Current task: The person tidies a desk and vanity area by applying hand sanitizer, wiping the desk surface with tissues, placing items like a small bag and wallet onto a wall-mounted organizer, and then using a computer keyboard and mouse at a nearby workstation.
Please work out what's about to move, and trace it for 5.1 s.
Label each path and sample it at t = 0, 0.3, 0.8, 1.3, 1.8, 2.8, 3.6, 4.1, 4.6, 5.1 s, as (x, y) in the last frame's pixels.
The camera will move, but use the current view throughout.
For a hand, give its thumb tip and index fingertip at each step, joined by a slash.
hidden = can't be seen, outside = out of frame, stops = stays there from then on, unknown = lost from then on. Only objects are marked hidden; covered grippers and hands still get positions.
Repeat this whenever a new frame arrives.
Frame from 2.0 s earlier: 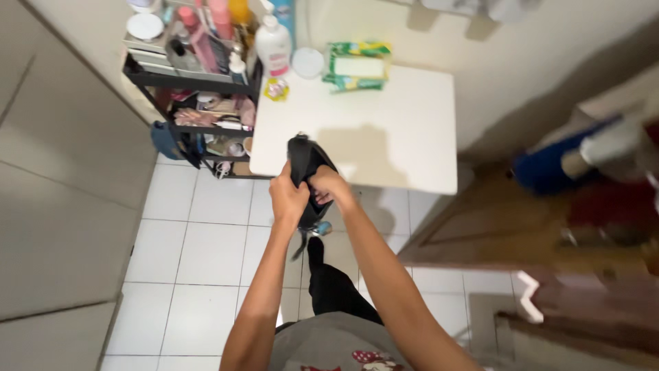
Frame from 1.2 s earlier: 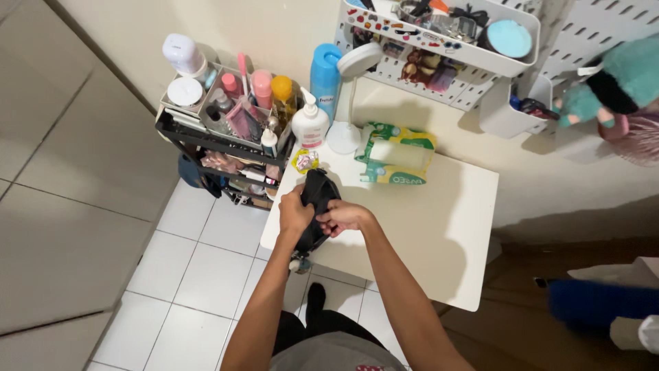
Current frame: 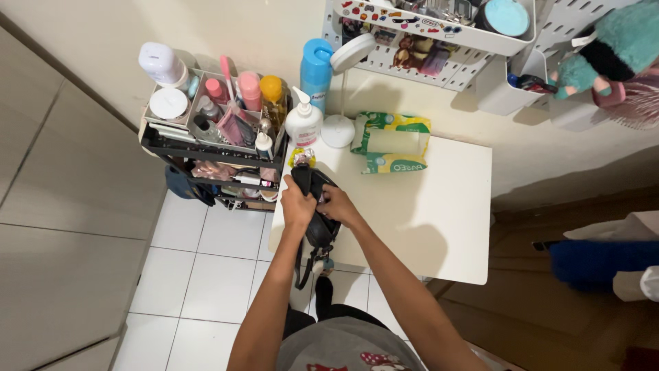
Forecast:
black crossbody bag: (318, 208) (317, 207) (321, 211) (318, 208) (318, 208) (318, 208) (356, 244) (364, 370) (409, 369) (453, 322)
slim pink cosmetic tube: hidden (323, 196) (349, 180) (309, 173) (217, 156) (224, 149) (224, 149) (224, 149) (224, 149) hidden
left hand: (310, 194)/(293, 182) (310, 192)/(290, 177) (324, 190)/(298, 184) (298, 192)/(288, 171) (199, 155)/(195, 146) (225, 174)/(228, 162) (314, 263)/(311, 245) (420, 286)/(434, 307) outside outside
right hand: (318, 209)/(316, 199) (317, 201)/(324, 197) (356, 174)/(356, 171) (313, 170)/(319, 163) (219, 158)/(218, 147) (250, 168)/(249, 156) (342, 269)/(363, 265) outside outside (463, 346)/(500, 350)

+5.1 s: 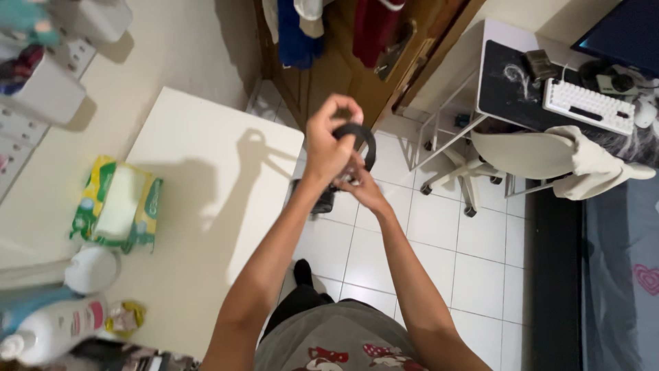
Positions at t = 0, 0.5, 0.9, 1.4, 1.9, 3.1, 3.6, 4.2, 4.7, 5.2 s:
black crossbody bag: (312, 197) (334, 168) (361, 116) (355, 50) outside outside stops
left hand: (358, 118)/(358, 111) (317, 68)/(310, 62) outside outside unknown
right hand: (337, 187)/(344, 155) (396, 83)/(372, 74) outside outside unknown

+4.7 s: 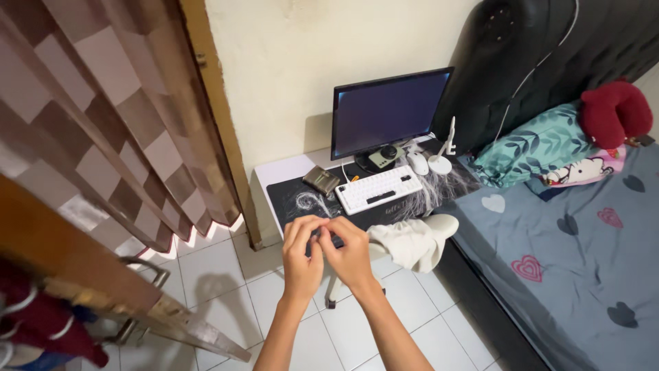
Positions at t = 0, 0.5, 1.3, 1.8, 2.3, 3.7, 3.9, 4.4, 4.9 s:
dark holographic wallet: (321, 180) (321, 180) (321, 179) (308, 201) (297, 222) hidden hidden hidden hidden
left hand: (317, 235)/(326, 222) (317, 195)/(322, 187) (310, 186)/(305, 174) (296, 197)/(292, 195) (288, 229)/(275, 223) unknown
right hand: (323, 230)/(323, 227) (323, 194)/(323, 196) (321, 192)/(327, 186) (314, 199)/(317, 208) (301, 220)/(305, 213) unknown

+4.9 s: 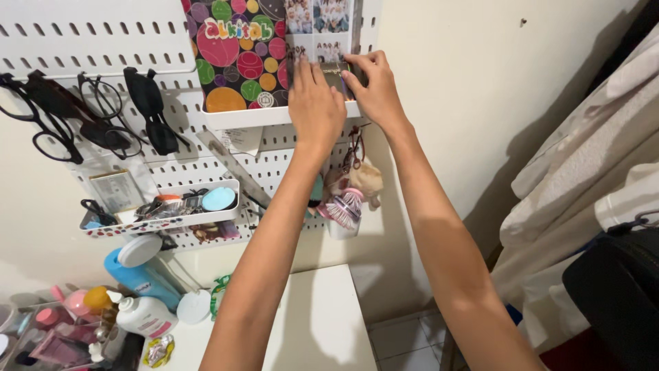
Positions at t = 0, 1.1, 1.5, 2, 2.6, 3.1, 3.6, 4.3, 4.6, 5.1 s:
left hand: (333, 89)/(313, 62) outside outside outside unknown
right hand: (345, 73)/(348, 54) outside outside outside unknown

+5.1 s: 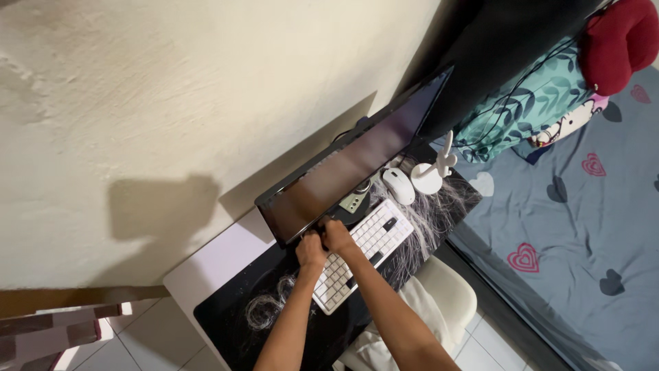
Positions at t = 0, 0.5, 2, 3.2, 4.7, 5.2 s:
small orange clip: hidden (326, 254) outside hidden hidden hidden
left hand: (327, 246)/(318, 239) (325, 263)/(322, 260) outside unknown
right hand: (325, 235)/(321, 227) (331, 254)/(329, 254) outside unknown

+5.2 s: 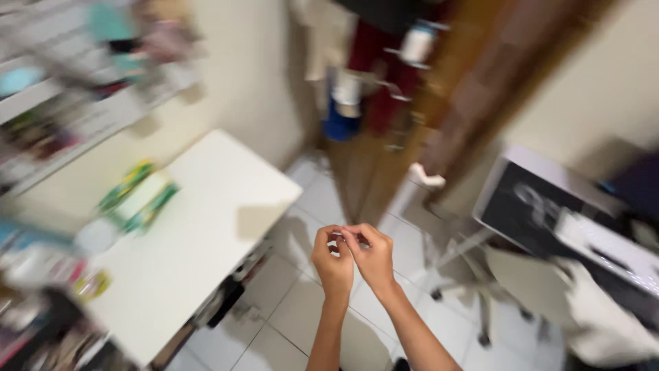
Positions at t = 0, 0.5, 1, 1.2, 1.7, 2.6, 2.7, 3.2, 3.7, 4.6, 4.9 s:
white bunny-ear phone stand: hidden outside outside outside outside outside outside outside outside (479, 340) (399, 315)
left hand: (340, 237)/(340, 229) (541, 295)/(545, 291) outside outside outside outside outside outside outside outside (432, 340)/(425, 338)
right hand: (344, 231)/(344, 225) (555, 295)/(556, 294) outside outside outside outside outside outside outside (524, 357)/(519, 354) (427, 325)/(420, 318)

